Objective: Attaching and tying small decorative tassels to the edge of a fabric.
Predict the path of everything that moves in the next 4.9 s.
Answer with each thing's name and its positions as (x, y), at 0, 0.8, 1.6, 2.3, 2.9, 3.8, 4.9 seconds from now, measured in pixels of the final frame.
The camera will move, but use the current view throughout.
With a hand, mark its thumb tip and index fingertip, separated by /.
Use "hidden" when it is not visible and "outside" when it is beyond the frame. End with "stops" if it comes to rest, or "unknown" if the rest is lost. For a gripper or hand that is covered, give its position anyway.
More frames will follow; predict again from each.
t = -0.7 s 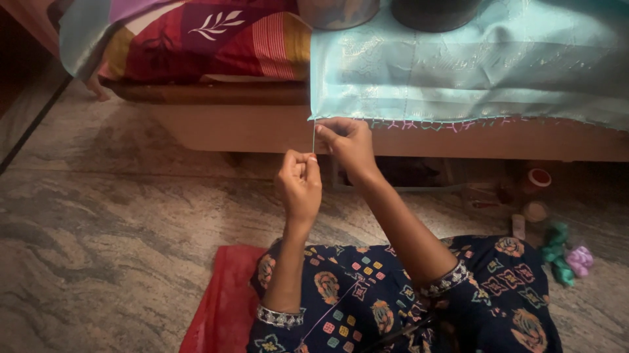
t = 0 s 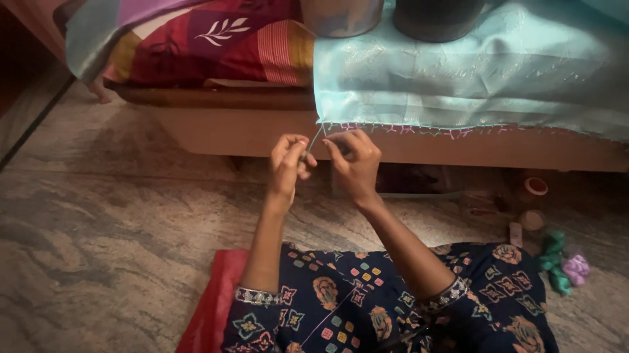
light blue thread: (313, 141) (314, 124) (321, 113) (311, 126) (301, 126) (310, 120) (327, 122)
left hand: (304, 141)/(307, 143) (304, 111)/(320, 126) (314, 114)/(315, 115) (302, 136)/(303, 135) (296, 129)/(293, 134) (302, 106)/(311, 125) (325, 121)/(324, 120)
right hand: (328, 139)/(329, 135) (321, 143)/(314, 132) (326, 115)/(323, 102) (318, 136)/(314, 133) (324, 128)/(317, 130) (322, 142)/(313, 124) (331, 126)/(336, 120)

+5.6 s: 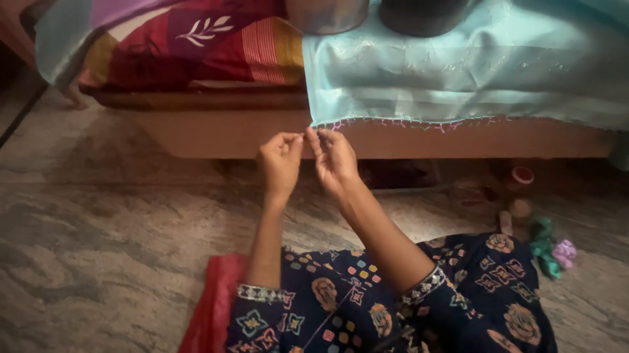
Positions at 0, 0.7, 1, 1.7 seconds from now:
light blue thread: (307, 133) (319, 156) (306, 172) (286, 123)
metal scissors: (376, 325) (376, 325) (376, 325) (388, 348)
left hand: (301, 137)/(300, 139) (312, 137)/(309, 134) (308, 126)/(301, 116) (288, 125)/(288, 127)
right hand: (325, 130)/(322, 131) (337, 163)/(336, 165) (396, 286)/(396, 282) (438, 322)/(435, 320)

